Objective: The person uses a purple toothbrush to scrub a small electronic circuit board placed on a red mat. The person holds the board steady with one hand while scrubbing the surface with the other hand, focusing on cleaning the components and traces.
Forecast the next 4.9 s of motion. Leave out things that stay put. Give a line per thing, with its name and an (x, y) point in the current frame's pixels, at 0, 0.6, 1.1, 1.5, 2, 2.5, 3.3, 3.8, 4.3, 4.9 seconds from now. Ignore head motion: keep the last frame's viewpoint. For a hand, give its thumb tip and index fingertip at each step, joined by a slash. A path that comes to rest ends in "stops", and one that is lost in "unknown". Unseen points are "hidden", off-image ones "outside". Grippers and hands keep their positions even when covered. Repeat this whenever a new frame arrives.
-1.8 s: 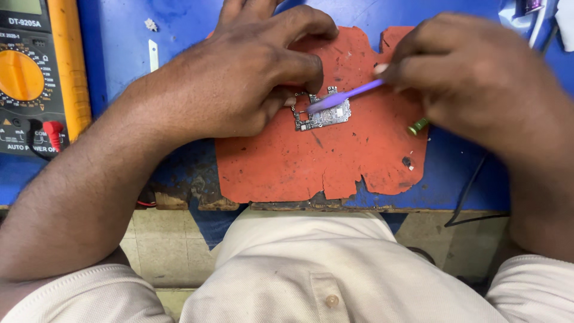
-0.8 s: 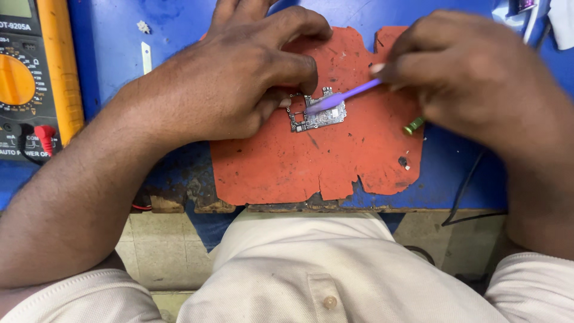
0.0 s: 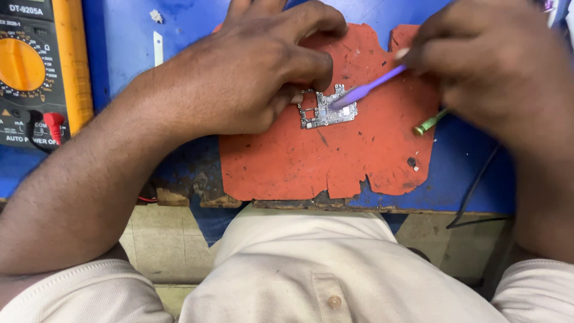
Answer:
purple toothbrush: (383, 80) (389, 80) (353, 110) (380, 94) (371, 98) (381, 96) (383, 90) (359, 103) (393, 93) (376, 103)
right hand: (423, 74)/(404, 67) (419, 75)/(398, 68) (421, 114)/(391, 94) (424, 84)/(403, 76) (424, 88)/(406, 78) (417, 81)/(399, 73) (423, 87)/(403, 77) (419, 102)/(392, 90) (427, 84)/(408, 76) (433, 106)/(400, 85)

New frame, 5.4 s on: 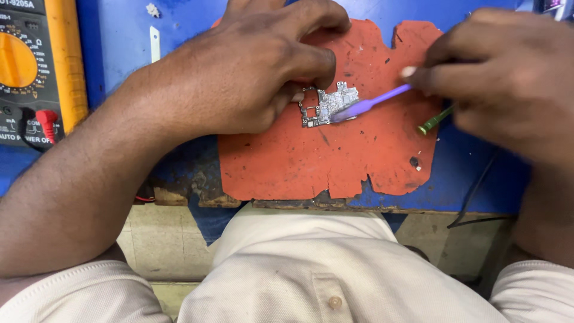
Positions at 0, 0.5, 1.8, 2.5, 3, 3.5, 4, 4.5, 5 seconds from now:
purple toothbrush: (387, 96) (377, 90) (378, 85) (351, 102) (378, 70) (362, 95) (359, 96) (384, 82) (361, 114)
left hand: (286, 91)/(315, 86) (286, 92)/(317, 88) (293, 110)/(320, 84) (296, 108)/(321, 88) (296, 107)/(322, 86) (297, 108)/(326, 86) (292, 104)/(322, 85) (295, 102)/(324, 87) (292, 106)/(321, 84)
right hand: (430, 97)/(405, 81) (430, 68)/(414, 68) (422, 59)/(420, 55) (416, 65)/(399, 73) (421, 54)/(407, 59) (418, 64)/(407, 68) (411, 67)/(397, 72) (427, 63)/(413, 67) (421, 80)/(403, 81)

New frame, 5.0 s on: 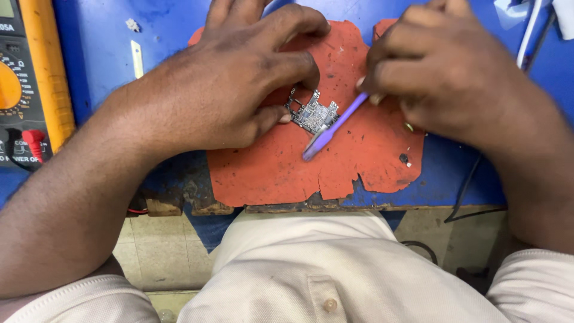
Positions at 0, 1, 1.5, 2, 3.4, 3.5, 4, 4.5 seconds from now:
purple toothbrush: (347, 114) (371, 95) (348, 116) (361, 78) (344, 86) (351, 76) (359, 70) (358, 69)
right hand: (406, 77)/(387, 79) (415, 78)/(400, 68) (408, 91)/(388, 84) (402, 69)/(387, 67) (389, 75)/(379, 78) (386, 69)/(378, 76) (404, 47)/(398, 55) (405, 52)/(397, 56)

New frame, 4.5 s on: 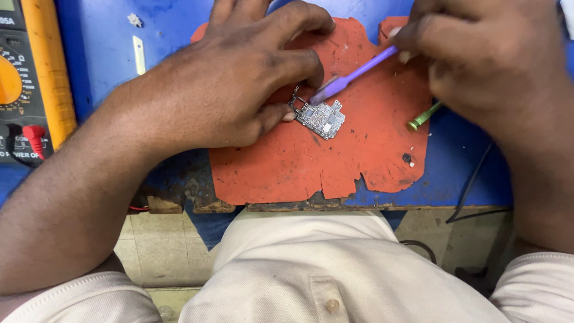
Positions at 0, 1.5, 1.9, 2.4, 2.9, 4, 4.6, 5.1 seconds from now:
purple toothbrush: (364, 69) (335, 110) (347, 95) (347, 102) (370, 84) (345, 114) (341, 106) (351, 81)
right hand: (413, 53)/(405, 56) (395, 79)/(377, 81) (395, 64)/(386, 67) (398, 68)/(384, 76) (396, 60)/(394, 68) (397, 76)/(386, 79) (405, 70)/(384, 72) (393, 60)/(381, 61)

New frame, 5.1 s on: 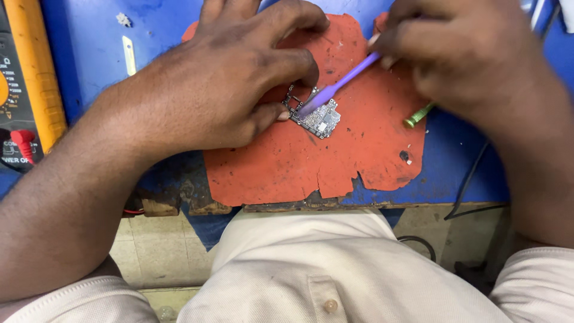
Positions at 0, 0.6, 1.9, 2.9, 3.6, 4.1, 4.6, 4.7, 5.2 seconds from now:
purple toothbrush: (348, 77) (352, 72) (336, 109) (346, 108) (363, 91) (356, 109) (379, 80) (356, 109) (371, 81)
right hand: (391, 55)/(378, 56) (393, 67)/(375, 65) (399, 79)/(383, 77) (406, 69)/(388, 75) (401, 70)/(393, 63) (409, 79)/(393, 73) (411, 60)/(401, 61) (411, 75)/(399, 72) (401, 65)/(394, 64)

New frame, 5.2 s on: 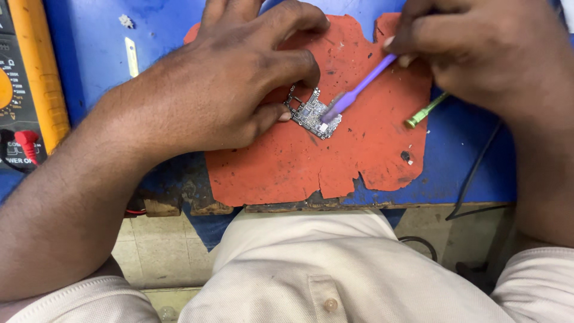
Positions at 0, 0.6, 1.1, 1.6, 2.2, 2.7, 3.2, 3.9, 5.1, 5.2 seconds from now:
purple toothbrush: (368, 80) (359, 75) (337, 102) (344, 83) (359, 71) (335, 99) (340, 82) (330, 100) (414, 29) (408, 29)
left hand: (273, 107)/(303, 89) (272, 108)/(303, 90) (274, 105)/(306, 88) (276, 108)/(305, 89) (277, 111)/(305, 90) (278, 109)/(305, 89) (274, 108)/(303, 88) (273, 106)/(305, 88) (300, 124)/(293, 52) (303, 144)/(302, 58)
right hand: (397, 64)/(390, 62) (395, 62)/(383, 59) (390, 69)/(379, 70) (386, 69)/(370, 72) (387, 62)/(380, 58) (396, 69)/(376, 69) (397, 64)/(377, 64) (388, 63)/(373, 64) (421, 58)/(405, 53) (425, 53)/(410, 48)

